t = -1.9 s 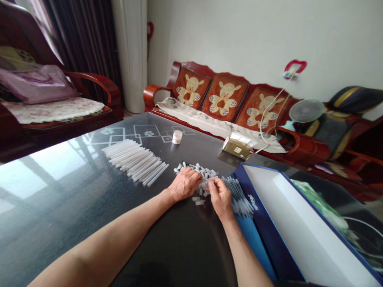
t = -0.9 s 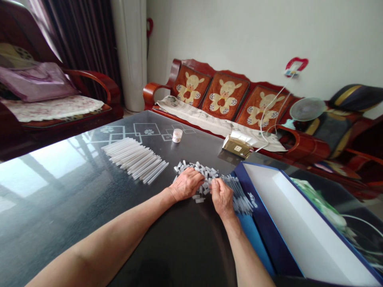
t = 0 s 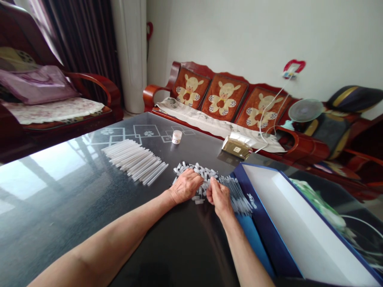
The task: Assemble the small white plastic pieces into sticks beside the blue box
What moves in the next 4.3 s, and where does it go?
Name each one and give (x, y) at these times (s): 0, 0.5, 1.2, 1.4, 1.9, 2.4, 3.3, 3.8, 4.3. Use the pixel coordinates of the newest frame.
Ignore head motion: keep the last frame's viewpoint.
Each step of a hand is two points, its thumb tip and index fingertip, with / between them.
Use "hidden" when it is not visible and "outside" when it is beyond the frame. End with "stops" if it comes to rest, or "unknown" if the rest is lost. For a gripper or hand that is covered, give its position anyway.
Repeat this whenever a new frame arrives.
translucent white pen barrel: (203, 181) (202, 179) (203, 181) (203, 180) (204, 179) (259, 170) hidden hidden hidden
left hand: (202, 182)/(202, 184) (201, 180)/(202, 179) (200, 181)/(198, 185) (200, 181)/(198, 185) (201, 181)/(201, 181) (194, 175)/(201, 165) (192, 173)/(197, 169) (176, 165)/(178, 162) (162, 172)/(161, 173)
right hand: (211, 176)/(209, 190) (212, 180)/(210, 176) (211, 178)/(209, 177) (210, 178)/(209, 177) (206, 183)/(201, 176) (270, 183)/(265, 181) (227, 183)/(224, 177) (208, 193)/(204, 191) (208, 193)/(203, 191)

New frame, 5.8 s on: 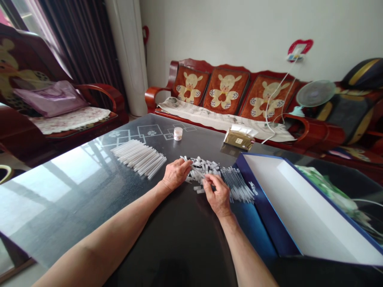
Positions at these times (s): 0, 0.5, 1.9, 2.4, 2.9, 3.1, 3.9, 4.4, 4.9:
translucent white pen barrel: (186, 162) (187, 171) (181, 168) (183, 168) (185, 169) (191, 168) (204, 169) (202, 168) (205, 169)
left hand: (191, 166)/(192, 163) (203, 178)/(205, 173) (198, 171)/(198, 166) (200, 175)/(203, 170) (201, 174)/(201, 171) (206, 173)/(205, 170) (202, 172)/(209, 167) (203, 172)/(206, 169) (204, 173)/(205, 171)
right hand: (206, 181)/(205, 176) (207, 177)/(204, 175) (219, 176)/(213, 172) (216, 177)/(209, 173) (216, 174)/(209, 172) (214, 172)/(207, 170) (214, 167)/(217, 169) (212, 187)/(215, 189) (213, 172)/(214, 171)

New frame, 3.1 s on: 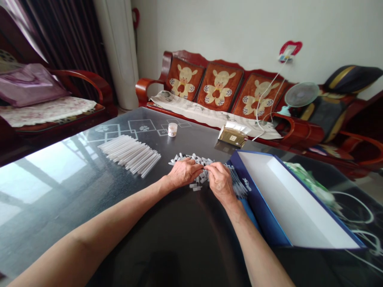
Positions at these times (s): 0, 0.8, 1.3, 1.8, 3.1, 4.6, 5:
translucent white pen barrel: (187, 166) (201, 166) (198, 166) (201, 167) (202, 171) stops
right hand: (210, 170)/(204, 168) (211, 165)/(214, 166) (208, 185)/(211, 186) (210, 170)/(210, 169) (205, 171)/(205, 168) (206, 171)/(205, 171) (208, 170)/(203, 177)

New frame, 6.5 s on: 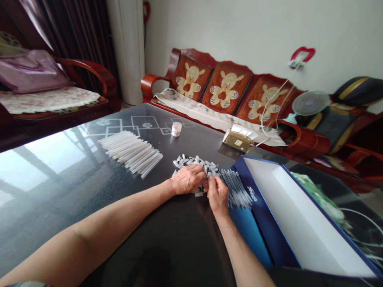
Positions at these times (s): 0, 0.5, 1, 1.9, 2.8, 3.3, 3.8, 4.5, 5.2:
translucent white pen barrel: (206, 179) (206, 179) (211, 160) (195, 166) (207, 171) (205, 173) (205, 176) (206, 178) (208, 174)
small translucent pen cap: hidden hidden hidden (197, 192) (214, 173) (211, 174) (209, 175) hidden hidden
left hand: (205, 179)/(203, 180) (205, 179)/(203, 180) (206, 170)/(202, 169) (198, 165)/(199, 159) (203, 176)/(208, 169) (204, 176)/(202, 174) (204, 177)/(199, 179) (202, 178)/(199, 180) (203, 173)/(204, 171)
right hand: (211, 176)/(206, 182) (210, 175)/(206, 183) (226, 175)/(216, 180) (196, 193)/(193, 188) (218, 174)/(220, 171) (212, 176)/(213, 173) stops

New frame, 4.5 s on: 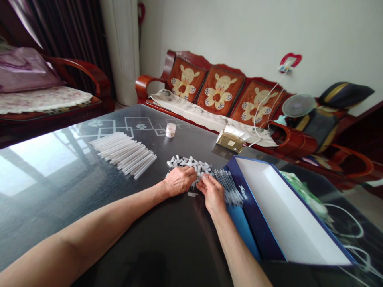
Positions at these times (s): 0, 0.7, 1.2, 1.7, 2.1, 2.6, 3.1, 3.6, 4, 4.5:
translucent white pen barrel: (199, 178) (201, 174) (212, 168) (247, 177) hidden hidden hidden hidden hidden hidden
translucent white pen barrel: hidden hidden hidden hidden hidden hidden hidden (153, 160) (155, 178) (167, 182)
left hand: (195, 178)/(192, 180) (196, 173)/(197, 171) (194, 171)/(200, 159) (186, 162)/(190, 154) (185, 160)/(188, 155) (187, 165)/(192, 161) (171, 159)/(169, 161) (156, 166)/(151, 170) (155, 172)/(163, 175) (163, 175)/(163, 177)
right hand: (202, 175)/(203, 175) (204, 176)/(204, 172) (220, 174)/(218, 171) (254, 186)/(251, 185) (251, 179)/(249, 179) (199, 193)/(197, 188) (201, 191)/(197, 189) (201, 191)/(197, 190) (201, 191)/(197, 190) (206, 190)/(200, 188)

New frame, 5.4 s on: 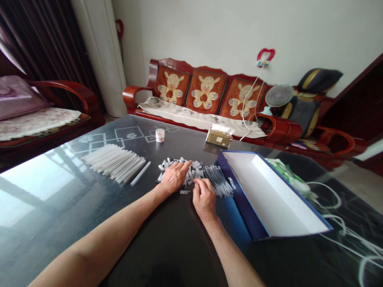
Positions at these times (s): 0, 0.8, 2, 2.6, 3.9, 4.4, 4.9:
translucent white pen barrel: (174, 173) (174, 174) (176, 174) (187, 169) (172, 172) stops
thin pen refill: hidden (209, 174) (212, 169) (195, 168) hidden hidden hidden
left hand: (185, 169)/(190, 163) (190, 171)/(192, 167) (191, 170)/(192, 166) (192, 171)/(191, 171) (181, 164)/(186, 158) (182, 165)/(188, 159) (186, 167)/(190, 160)
right hand: (198, 186)/(192, 181) (208, 175)/(209, 179) (207, 165)/(203, 167) (201, 166)/(199, 164) (182, 183)/(184, 183) (189, 181)/(187, 182) (196, 169)/(194, 168)

